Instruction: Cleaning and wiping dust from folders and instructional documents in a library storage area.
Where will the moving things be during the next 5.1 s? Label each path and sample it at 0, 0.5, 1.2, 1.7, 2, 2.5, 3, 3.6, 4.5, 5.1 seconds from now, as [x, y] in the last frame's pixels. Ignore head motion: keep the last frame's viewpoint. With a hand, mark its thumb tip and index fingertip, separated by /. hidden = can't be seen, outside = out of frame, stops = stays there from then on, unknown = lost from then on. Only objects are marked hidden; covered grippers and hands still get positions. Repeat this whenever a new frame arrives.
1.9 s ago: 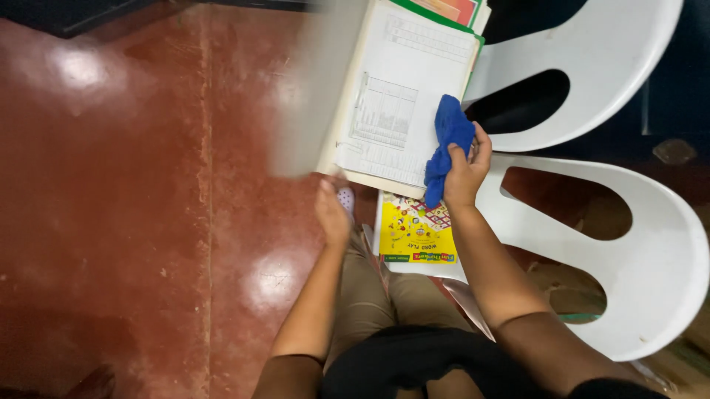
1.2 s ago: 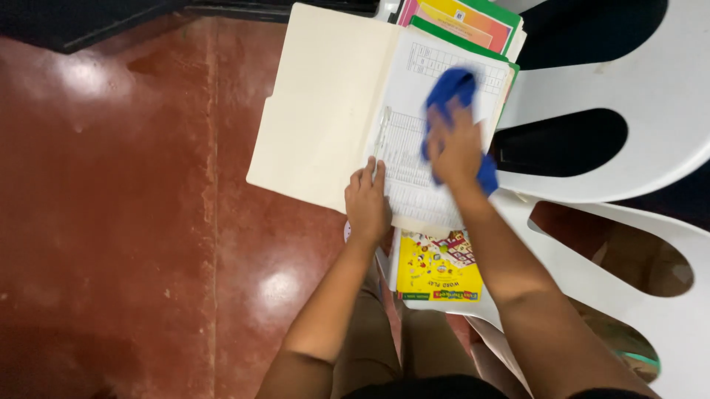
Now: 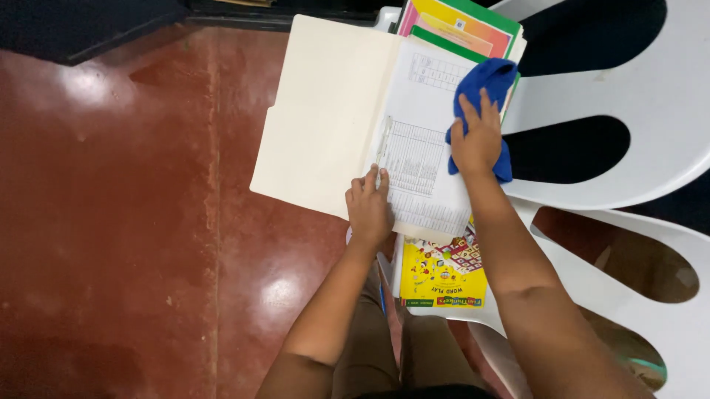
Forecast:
blue cleaning cloth: [481, 105] [452, 196] [396, 202] [438, 71] [311, 176] [321, 198] [447, 214] [437, 271] [414, 250] [425, 253]
cream folder with fastened papers: [380, 124] [381, 141] [388, 146] [389, 139] [401, 133] [400, 146] [395, 155] [393, 150] [390, 171] [399, 170]
left hand: [384, 206]/[383, 173] [378, 219]/[355, 196] [357, 226]/[348, 224] [360, 224]/[356, 218] [364, 222]/[359, 219] [357, 227]/[355, 223] [398, 241]/[405, 212] [418, 221]/[430, 209] [401, 194]/[396, 186] [401, 197]/[402, 189]
right hand: [456, 125]/[458, 100] [436, 222]/[426, 203] [353, 212]/[357, 207] [393, 73]/[391, 64] [311, 204]/[296, 192] [317, 217]/[301, 204] [461, 216]/[472, 187] [455, 259]/[452, 249] [384, 256]/[377, 237] [394, 263]/[377, 255]

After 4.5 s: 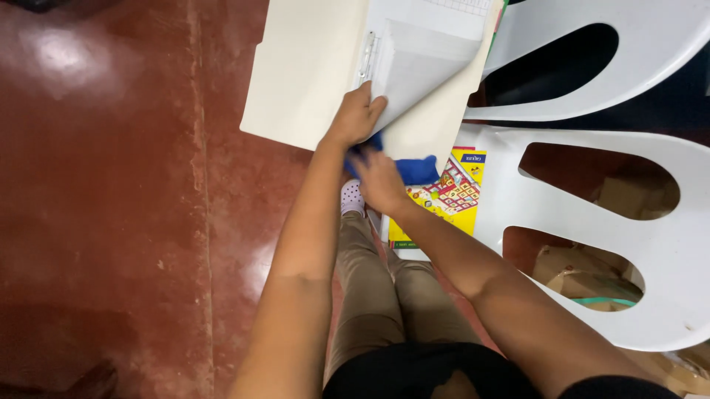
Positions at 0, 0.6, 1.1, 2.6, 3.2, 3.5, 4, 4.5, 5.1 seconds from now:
blue cleaning cloth: [399, 168] [409, 167] [486, 56] [513, 2] [481, 119] [506, 81] [454, 102] [487, 109] [479, 123]
cream folder with fastened papers: [369, 72] [383, 58] [405, 15] [400, 5] [398, 18] [392, 27] [376, 34] [423, 42] [438, 45]
left hand: [381, 97]/[376, 93] [380, 93]/[382, 89] [373, 77]/[375, 69] [332, 72]/[341, 61] [401, 102]/[395, 85] [415, 139]/[415, 118] [330, 129]/[306, 130] [377, 151]/[392, 129] [372, 122]/[354, 110]
right hand: [369, 177]/[361, 157] [379, 180]/[361, 172] [471, 68]/[480, 31] outside [479, 121]/[484, 94] [498, 88]/[534, 50] [453, 86]/[492, 70] [492, 92]/[518, 73] [488, 91]/[496, 87]

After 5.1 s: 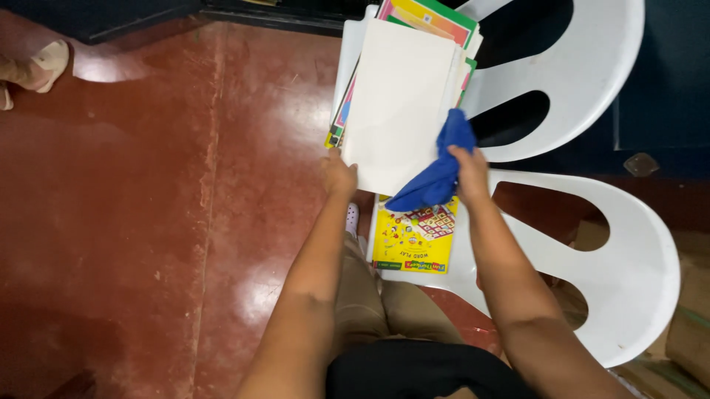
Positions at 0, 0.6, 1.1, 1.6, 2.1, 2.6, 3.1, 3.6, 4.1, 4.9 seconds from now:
blue cleaning cloth: [442, 170] [456, 197] [463, 196] [442, 10] outside outside outside [437, 80] [429, 91] [396, 78]
cream folder with fastened papers: [402, 107] [423, 125] [440, 109] outside outside outside outside hidden hidden hidden
left hand: [355, 165]/[340, 154] [397, 173]/[387, 161] [393, 189]/[392, 156] [358, 13]/outside outside outside outside [351, 114]/[324, 62] [365, 134]/[349, 98] [353, 122]/[339, 92]
right hand: [447, 144]/[455, 142] [450, 168]/[459, 164] [448, 189]/[465, 176] [431, 14]/outside outside outside outside [439, 100]/[461, 42] [428, 113]/[455, 65] [378, 86]/[385, 65]

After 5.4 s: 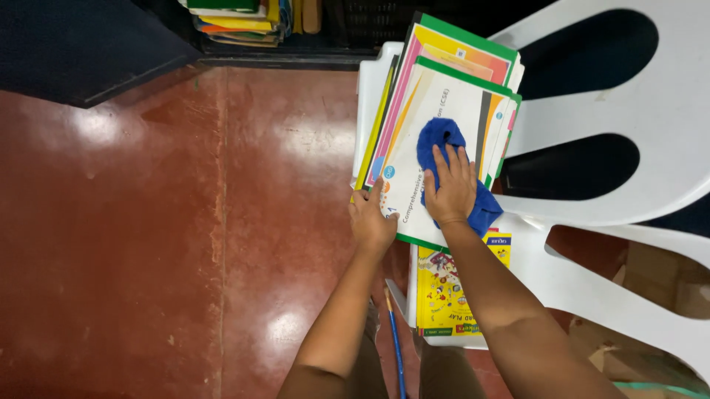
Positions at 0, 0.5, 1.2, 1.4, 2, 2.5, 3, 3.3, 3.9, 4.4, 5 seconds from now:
blue cleaning cloth: [447, 161] [445, 162] [447, 158] [459, 173] [512, 274] [537, 341] [583, 349] [596, 388] [570, 353] [556, 301] [497, 179]
green curriculum guide folder with white cover: [444, 155] [444, 155] [444, 155] [451, 161] [467, 225] [470, 298] [503, 286] [481, 306] [481, 293] [478, 243] [455, 141]
left hand: [395, 214]/[378, 181] [393, 214]/[377, 180] [400, 208]/[378, 177] [416, 206]/[402, 178] [463, 300]/[448, 256] outside/[486, 381] outside/[456, 372] outside/[447, 353] [488, 379]/[464, 334] [462, 288]/[440, 259] [429, 176]/[412, 144]
right hand: [427, 170]/[434, 146] [426, 172]/[433, 148] [429, 173]/[435, 148] [446, 178]/[452, 156] [501, 246]/[525, 227] [521, 314]/[508, 297] [571, 337]/[588, 310] [577, 376]/[602, 336] [564, 337]/[577, 304] [549, 281]/[566, 256] [474, 178]/[491, 148]

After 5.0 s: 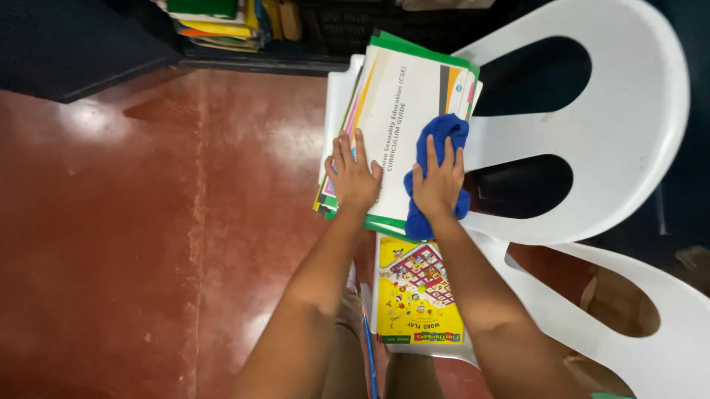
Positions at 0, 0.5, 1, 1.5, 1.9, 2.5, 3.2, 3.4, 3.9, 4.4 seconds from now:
blue cleaning cloth: [438, 166] [398, 152] [415, 133] [455, 111] [427, 190] [448, 144] [440, 196] [380, 229] [415, 208] [385, 108]
left hand: [375, 164]/[358, 133] [371, 170]/[355, 138] [371, 168]/[354, 136] [374, 171]/[356, 138] [371, 171]/[355, 139] [371, 174]/[355, 141] [371, 173]/[355, 142] [364, 179]/[353, 153] [356, 178]/[349, 146] [375, 163]/[357, 132]
right hand: [418, 166]/[430, 137] [382, 163]/[368, 134] [394, 129]/[399, 96] [440, 102]/[452, 72] [412, 200]/[421, 172] [434, 137]/[446, 106] [426, 210]/[431, 182] [358, 227]/[357, 207] [407, 208]/[403, 181] [370, 113]/[351, 83]

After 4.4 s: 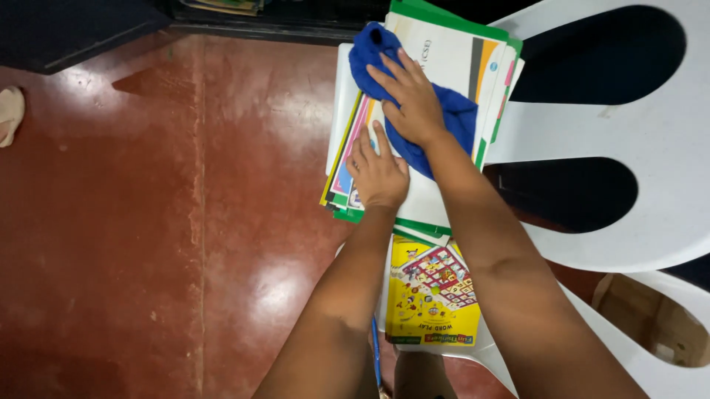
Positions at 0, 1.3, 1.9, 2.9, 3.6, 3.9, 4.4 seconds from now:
blue cleaning cloth: [410, 98] [469, 185] [488, 247] [499, 240] [409, 188] [463, 108] [423, 98]
green curriculum guide folder with white cover: [430, 127] [437, 108] [471, 156] [434, 139] [413, 117] [409, 128] [410, 130]
left hand: [395, 159]/[376, 125] [400, 154]/[384, 125] [403, 238]/[394, 196] [451, 218]/[452, 186] [365, 177]/[347, 157] stops
right hand: [392, 102]/[372, 66] [450, 182]/[501, 160] [490, 236]/[496, 204] [503, 239]/[495, 198] [386, 204]/[381, 175] [436, 95]/[447, 60] [396, 86]/[391, 60]

